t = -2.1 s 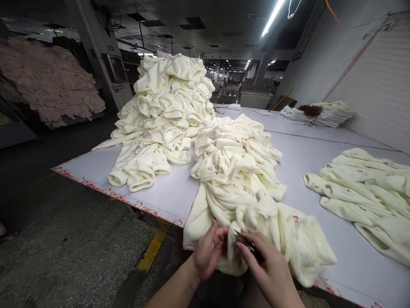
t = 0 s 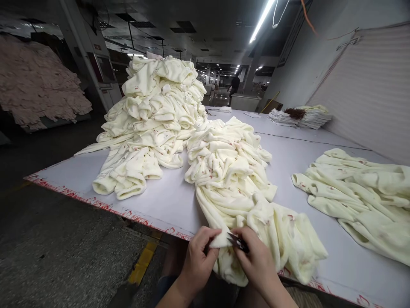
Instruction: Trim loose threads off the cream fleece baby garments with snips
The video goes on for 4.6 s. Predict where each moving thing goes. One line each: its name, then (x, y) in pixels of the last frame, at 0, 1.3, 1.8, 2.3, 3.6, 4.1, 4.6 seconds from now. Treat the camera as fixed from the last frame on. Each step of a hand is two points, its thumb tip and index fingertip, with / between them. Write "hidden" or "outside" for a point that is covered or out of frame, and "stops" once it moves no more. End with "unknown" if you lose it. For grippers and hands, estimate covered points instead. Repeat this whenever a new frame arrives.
black thread snips: (238, 242) hidden (274, 218) (289, 229) (260, 214) (265, 216) (274, 227)
cream fleece garment: (263, 233) (277, 234) outside stops
cream fleece garment: (227, 171) (227, 171) (223, 177) (173, 179) (176, 179) stops
left hand: (218, 242)/(221, 235) (272, 212)/(279, 215) (250, 192)/(249, 197) (183, 212)/(181, 216) (244, 211)/(249, 212) (239, 211)/(247, 211) (247, 216)/(242, 220)
right hand: (238, 243)/(231, 233) (298, 213)/(299, 209) (266, 211)/(257, 215) (284, 226)/(281, 217) (256, 213)/(256, 218) (258, 214)/(256, 215) (272, 226)/(265, 217)

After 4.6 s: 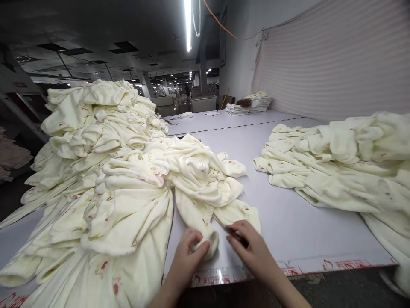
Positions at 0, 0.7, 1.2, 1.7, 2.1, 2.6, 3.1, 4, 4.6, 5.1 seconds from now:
black thread snips: (238, 237) (247, 218) (232, 232) (211, 215) (212, 210) (219, 202) (221, 209) (218, 218) (221, 219) (240, 193)
cream fleece garment: (208, 218) (224, 217) (209, 222) (200, 227) (179, 244) (176, 238) stops
cream fleece garment: (205, 178) (205, 178) (205, 178) (205, 178) (203, 191) (201, 199) (201, 200) (204, 197) (206, 195) (208, 199)
left hand: (206, 240)/(203, 246) (232, 233)/(235, 235) (216, 228)/(224, 230) (228, 270)/(220, 264) (195, 294)/(188, 305) (194, 277)/(191, 279) (199, 217)/(205, 220) (199, 212)/(208, 207) (203, 214)/(211, 212) (201, 235)/(202, 230)
right hand: (236, 238)/(228, 228) (245, 220)/(244, 219) (230, 233)/(224, 232) (215, 217)/(206, 210) (208, 212)/(201, 209) (209, 203)/(204, 207) (213, 210)/(212, 208) (213, 219)/(209, 218) (214, 220)/(210, 217) (235, 193)/(236, 191)

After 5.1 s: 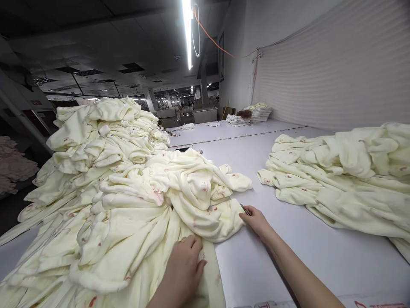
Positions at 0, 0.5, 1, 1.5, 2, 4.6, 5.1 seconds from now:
black thread snips: (246, 211) (251, 242) (255, 251) (248, 266) (249, 245) hidden (282, 221)
cream fleece garment: (211, 218) (215, 224) (208, 229) (206, 235) (208, 240) (165, 231) (165, 231)
cream fleece garment: hidden hidden hidden hidden hidden (233, 243) (237, 251)
left hand: (204, 264)/(205, 257) (238, 243)/(223, 224) (225, 245)/(235, 247) (226, 248)/(236, 248) (231, 274)/(239, 285) (214, 262)/(209, 238) (235, 236)/(225, 218)
right hand: (241, 211)/(241, 208) (237, 239)/(238, 251) (244, 250)/(241, 241) (246, 264)/(237, 252) (247, 250)/(243, 248) (226, 199)/(226, 197) (283, 223)/(276, 223)

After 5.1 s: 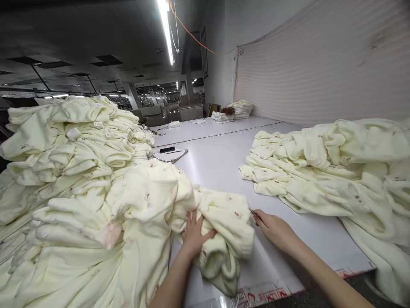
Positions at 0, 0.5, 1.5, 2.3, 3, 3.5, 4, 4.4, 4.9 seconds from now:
black thread snips: (256, 216) (249, 270) (230, 281) (254, 259) (243, 255) (230, 268) (238, 277) (235, 283) (256, 271)
cream fleece garment: (218, 248) (217, 257) (209, 272) (209, 267) (218, 274) (207, 276) (208, 292) (211, 298) (211, 288)
left hand: (215, 234)/(207, 217) (209, 277)/(200, 258) (202, 269)/(213, 261) (186, 257)/(188, 243) (207, 279)/(215, 280) (207, 288)/(210, 287) (211, 282)/(213, 276) (215, 286)/(217, 279) (207, 285)/(207, 279)
right hand: (256, 217)/(251, 218) (245, 268)/(237, 256) (228, 283)/(218, 267) (244, 259)/(244, 258) (237, 254)/(232, 239) (232, 268)/(226, 263) (232, 278)/(228, 266) (236, 286)/(228, 273) (245, 270)/(243, 263)

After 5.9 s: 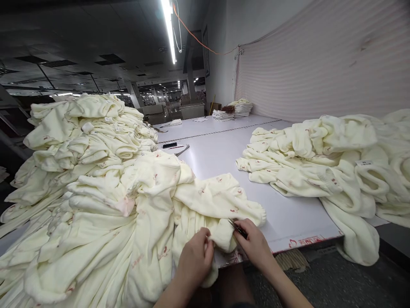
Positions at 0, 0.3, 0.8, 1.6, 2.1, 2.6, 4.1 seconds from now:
black thread snips: (239, 229) (232, 238) (233, 233) (258, 227) (266, 208) hidden (252, 231)
cream fleece garment: (206, 235) (203, 238) (207, 247) (198, 243) (199, 236) (194, 243) (194, 243)
cream fleece garment: (223, 197) (223, 197) (223, 197) (223, 198) (225, 201) (221, 202) (218, 207)
left hand: (209, 241)/(211, 243) (218, 247)/(216, 239) (214, 242)/(218, 240) (201, 240)/(197, 250) (225, 258)/(222, 249) (235, 227)/(230, 216) (235, 231)/(241, 230)
right hand: (234, 230)/(231, 227) (224, 235)/(227, 244) (229, 234)/(228, 233) (251, 227)/(247, 218) (258, 209)/(255, 217) unknown

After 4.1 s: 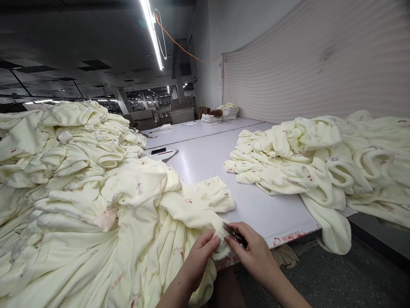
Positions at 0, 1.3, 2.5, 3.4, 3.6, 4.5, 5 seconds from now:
black thread snips: (236, 235) (231, 208) (225, 186) (228, 221) (226, 223) (223, 225) (222, 229)
cream fleece garment: (202, 214) (201, 207) (193, 216) stops
left hand: (218, 237)/(225, 236) (220, 211)/(220, 208) unknown
right hand: (230, 235)/(225, 230) (225, 209)/(221, 205) (222, 184)/(224, 183) (222, 220)/(217, 219) (222, 225)/(220, 218) (219, 226)/(215, 224) (219, 229)/(215, 229)

